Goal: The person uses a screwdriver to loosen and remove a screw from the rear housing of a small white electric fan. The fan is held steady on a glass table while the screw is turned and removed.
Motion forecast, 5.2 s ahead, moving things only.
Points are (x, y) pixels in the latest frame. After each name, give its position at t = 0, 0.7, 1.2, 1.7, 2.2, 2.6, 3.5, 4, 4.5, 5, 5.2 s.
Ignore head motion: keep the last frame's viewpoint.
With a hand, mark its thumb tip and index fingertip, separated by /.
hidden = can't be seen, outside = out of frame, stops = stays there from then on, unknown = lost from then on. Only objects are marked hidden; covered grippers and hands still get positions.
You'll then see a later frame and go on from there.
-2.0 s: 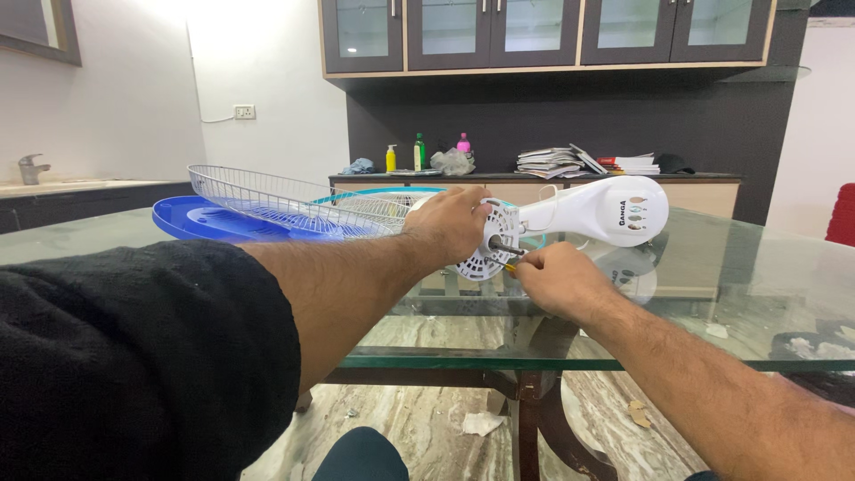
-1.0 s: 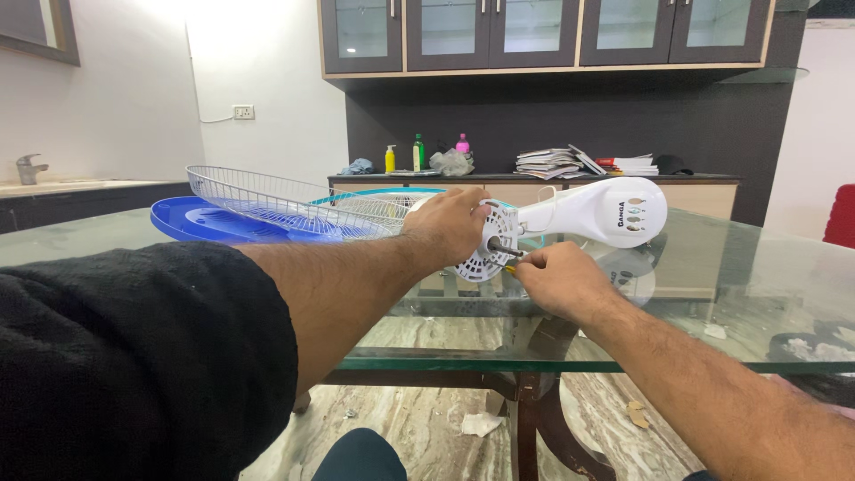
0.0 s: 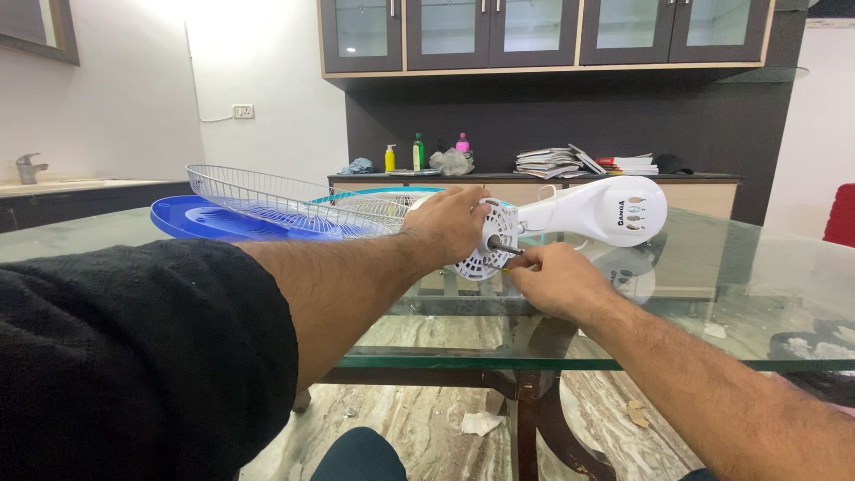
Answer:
yellow-handled screwdriver: (509, 269) (510, 269) (515, 271) (516, 269) (527, 266) (513, 270) stops
right hand: (520, 280)/(517, 276) (522, 278)/(518, 275) (521, 289)/(516, 274) (531, 275)/(514, 273) (528, 259)/(530, 281) (520, 267)/(515, 278) (520, 268)/(514, 275) (520, 264)/(518, 275) (520, 269)/(514, 272) stops

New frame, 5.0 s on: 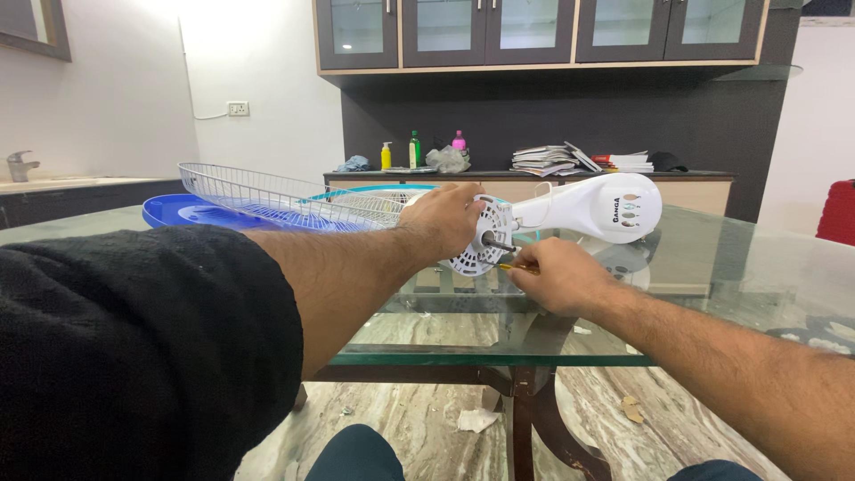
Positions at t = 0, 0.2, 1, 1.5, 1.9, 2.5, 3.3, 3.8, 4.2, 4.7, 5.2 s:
right hand: (514, 275)/(522, 274) (512, 271)/(521, 275) (517, 273)/(518, 268) (512, 277)/(504, 274) (511, 272)/(503, 270) (516, 265)/(515, 267) stops

